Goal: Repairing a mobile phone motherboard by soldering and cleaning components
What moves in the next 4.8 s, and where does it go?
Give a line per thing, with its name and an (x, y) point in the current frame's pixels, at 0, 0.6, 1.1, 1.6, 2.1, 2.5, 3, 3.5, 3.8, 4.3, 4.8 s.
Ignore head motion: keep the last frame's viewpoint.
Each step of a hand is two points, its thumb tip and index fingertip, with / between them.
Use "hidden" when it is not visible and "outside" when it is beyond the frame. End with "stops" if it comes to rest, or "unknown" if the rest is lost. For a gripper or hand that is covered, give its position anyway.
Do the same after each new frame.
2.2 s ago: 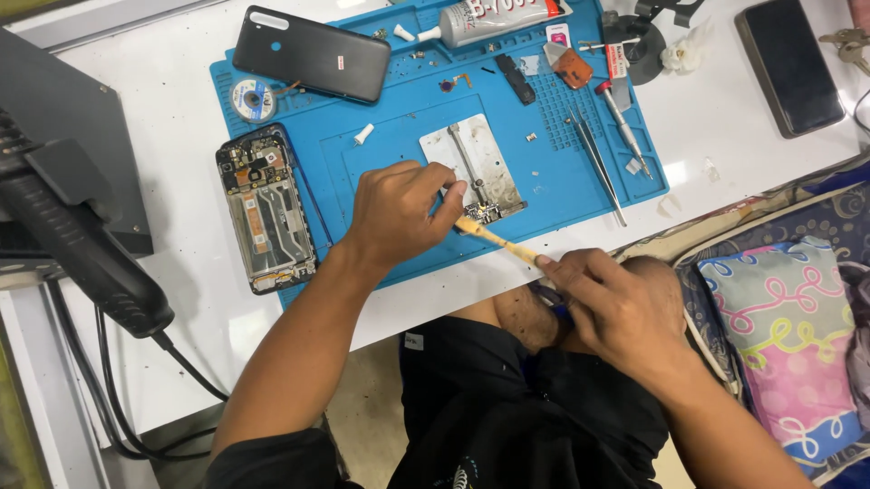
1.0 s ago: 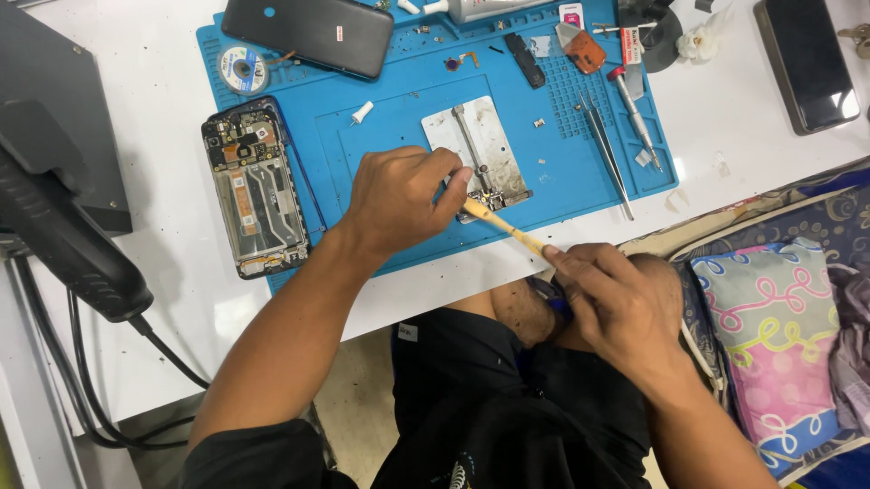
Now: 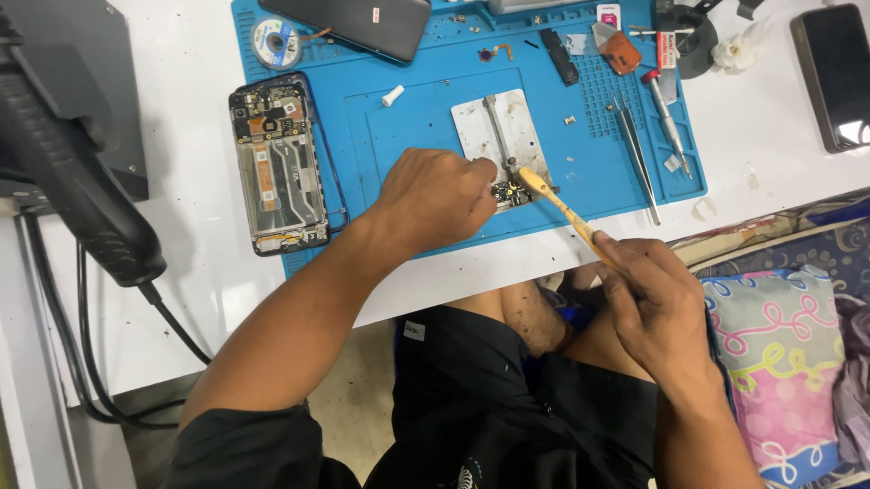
yellow toothbrush: (578, 223) (572, 227) (550, 237) (544, 246) (553, 231) (552, 229) (558, 231) (550, 247) (545, 226) (548, 250) (567, 239)
left hand: (476, 188)/(465, 193) (482, 197)/(478, 192) (482, 198)/(480, 192) (480, 198)/(481, 190) (482, 199)/(482, 189) (479, 197)/(479, 189) (476, 194)/(469, 200) (464, 160)/(472, 141) (467, 160)/(473, 135) stops
right hand: (611, 272)/(597, 239) (591, 274)/(583, 250) (571, 281)/(560, 260) (569, 283)/(559, 262) (573, 275)/(566, 257) (575, 275)/(567, 260) (579, 276)/(572, 253) (569, 286)/(562, 264) (564, 271)/(557, 246) (573, 289)/(567, 266) (589, 288)/(589, 255)

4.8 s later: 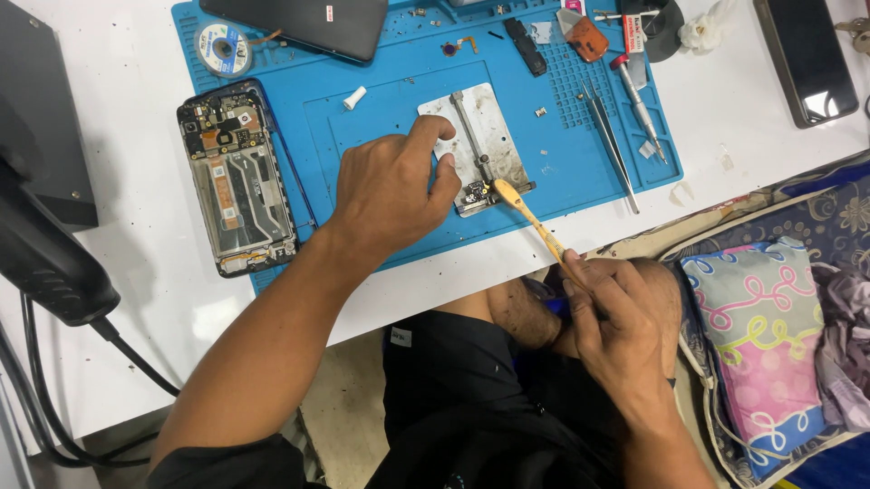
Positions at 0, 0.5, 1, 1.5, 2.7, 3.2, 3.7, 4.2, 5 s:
yellow toothbrush: (548, 238) (524, 225) (553, 230) (549, 228) (534, 236) (520, 238) (525, 237) (553, 236) (502, 248)
left hand: (443, 160)/(444, 134) (446, 161)/(449, 137) (447, 162)/(451, 140) (457, 168)/(457, 160) (482, 206)/(469, 188) (471, 205)/(465, 185) (469, 210)/(471, 185) (472, 213)/(469, 184) (465, 217)/(467, 159)
right hand: (573, 286)/(570, 253) (547, 268)/(539, 246) (576, 271)/(567, 246) (570, 273)/(563, 245) (567, 288)/(556, 250) (549, 289)/(533, 257) (561, 288)/(542, 255) (577, 288)/(571, 251) (533, 294)/(523, 267)

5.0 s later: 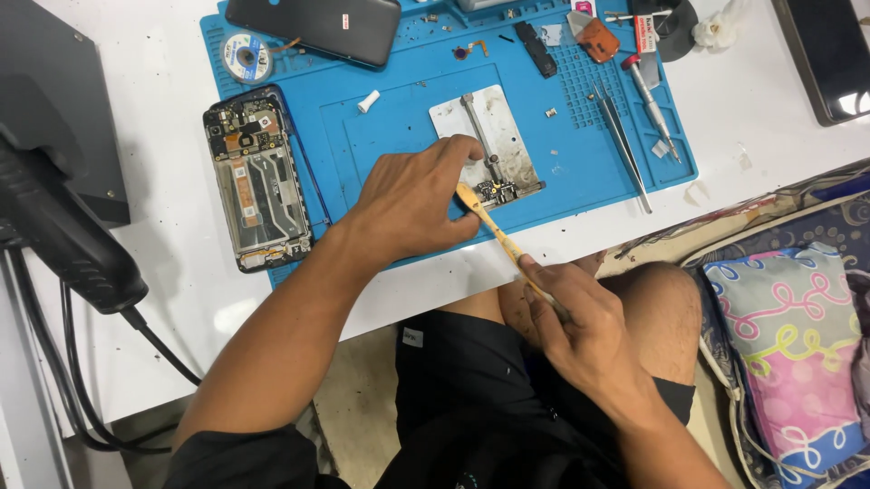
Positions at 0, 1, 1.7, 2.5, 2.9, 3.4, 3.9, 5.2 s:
yellow toothbrush: (508, 244) (542, 239) (546, 227) (517, 229) (518, 226) (523, 225) (525, 218) (548, 235)
left hand: (472, 215)/(475, 159) (479, 209)/(461, 199) (470, 202)/(465, 216) (467, 196)/(447, 221) (468, 196)/(451, 218) (466, 202)/(463, 213) (467, 202)/(462, 212) (436, 135)/(435, 152)
right hand: (540, 291)/(530, 264) (567, 287)/(564, 254) (574, 274)/(564, 241) (539, 281)/(531, 255) (535, 277)/(529, 247) (546, 278)/(542, 241) (545, 270)/(543, 234) (566, 284)/(566, 249)

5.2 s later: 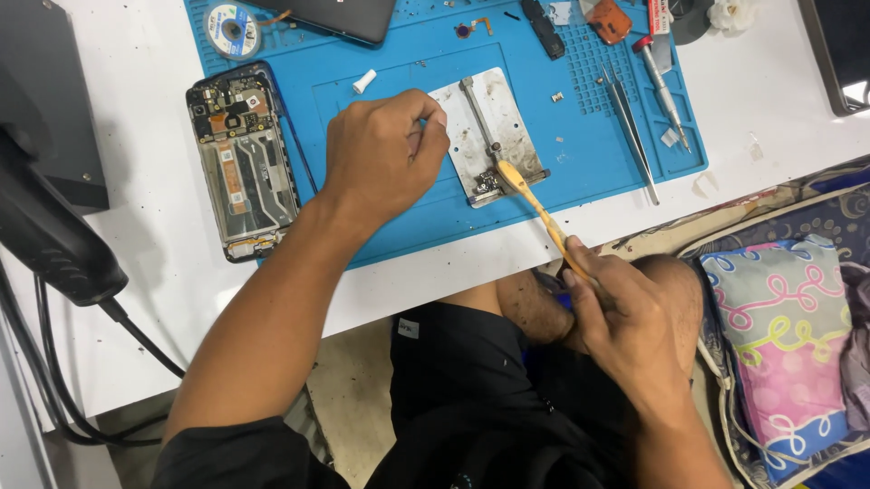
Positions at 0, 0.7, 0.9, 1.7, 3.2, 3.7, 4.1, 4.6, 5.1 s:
yellow toothbrush: (552, 225) (528, 220) (529, 214) (534, 239) (516, 225) (528, 226) (536, 227) (524, 232) (575, 216)
left hand: (436, 117)/(435, 136) (465, 183)/(455, 190) (462, 180)/(449, 192) (466, 185)/(456, 175) (459, 183)/(449, 180) (463, 184)/(454, 174) (464, 185)/(454, 175) (462, 182)/(454, 179) (475, 193)/(470, 178)
right hand: (569, 278)/(570, 241) (548, 272)/(545, 250) (547, 268)/(546, 244) (558, 289)/(552, 255) (541, 281)/(537, 240) (554, 284)/(549, 244) (556, 282)/(554, 247) (551, 283)/(546, 253) (590, 271)/(596, 239)

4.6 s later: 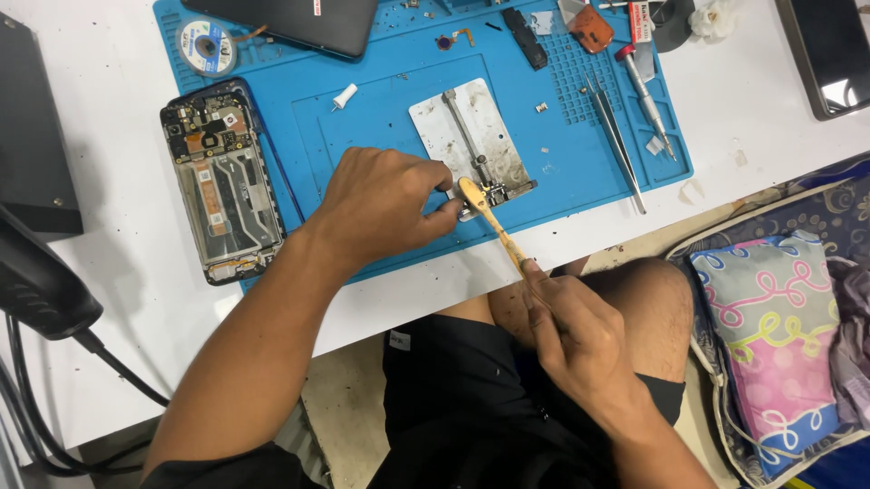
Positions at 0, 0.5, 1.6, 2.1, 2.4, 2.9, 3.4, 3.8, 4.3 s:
yellow toothbrush: (513, 247) (563, 230) (531, 247) (537, 240) (541, 243) (518, 244) (526, 244) (512, 232) (531, 239)
left hand: (449, 198)/(441, 193) (462, 209)/(457, 192) (459, 205)/(447, 208) (458, 204)/(450, 207) (460, 205)/(454, 206) (459, 205)/(450, 211) (461, 206)/(447, 220) stops
right hand: (541, 299)/(535, 269) (580, 287)/(584, 253) (553, 299)/(553, 267) (555, 292)/(554, 260) (562, 295)/(557, 263) (546, 299)/(539, 270) (554, 295)/(550, 261) (536, 282)/(532, 251) (558, 291)/(553, 261)

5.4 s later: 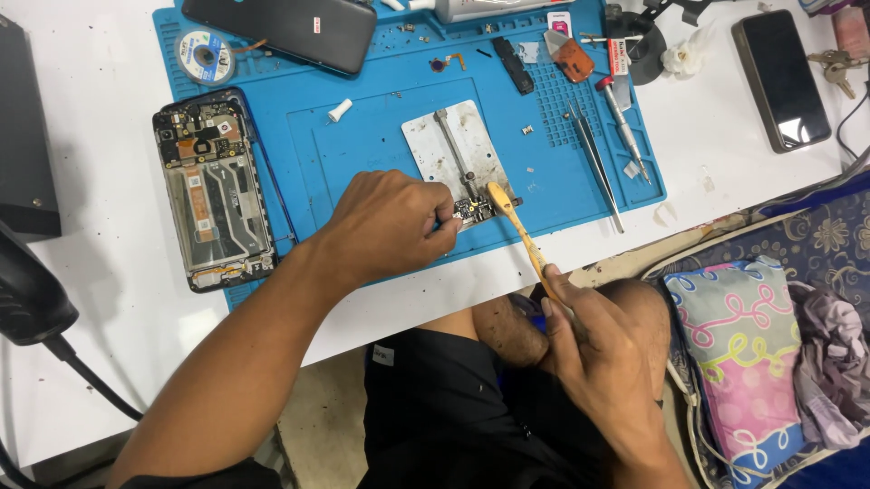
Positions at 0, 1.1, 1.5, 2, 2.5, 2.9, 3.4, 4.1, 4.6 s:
yellow toothbrush: (533, 251) (519, 258) (528, 263) (522, 256) (521, 256) (533, 257) (524, 253) (543, 256) (499, 245)
right hand: (550, 310)/(552, 273) (543, 310)/(535, 272) (547, 315)/(548, 282) (539, 308)/(541, 274) (537, 308)/(537, 272) (550, 304)/(550, 271) (538, 301)/(538, 272) (560, 306)/(565, 276) (512, 293)/(507, 267)

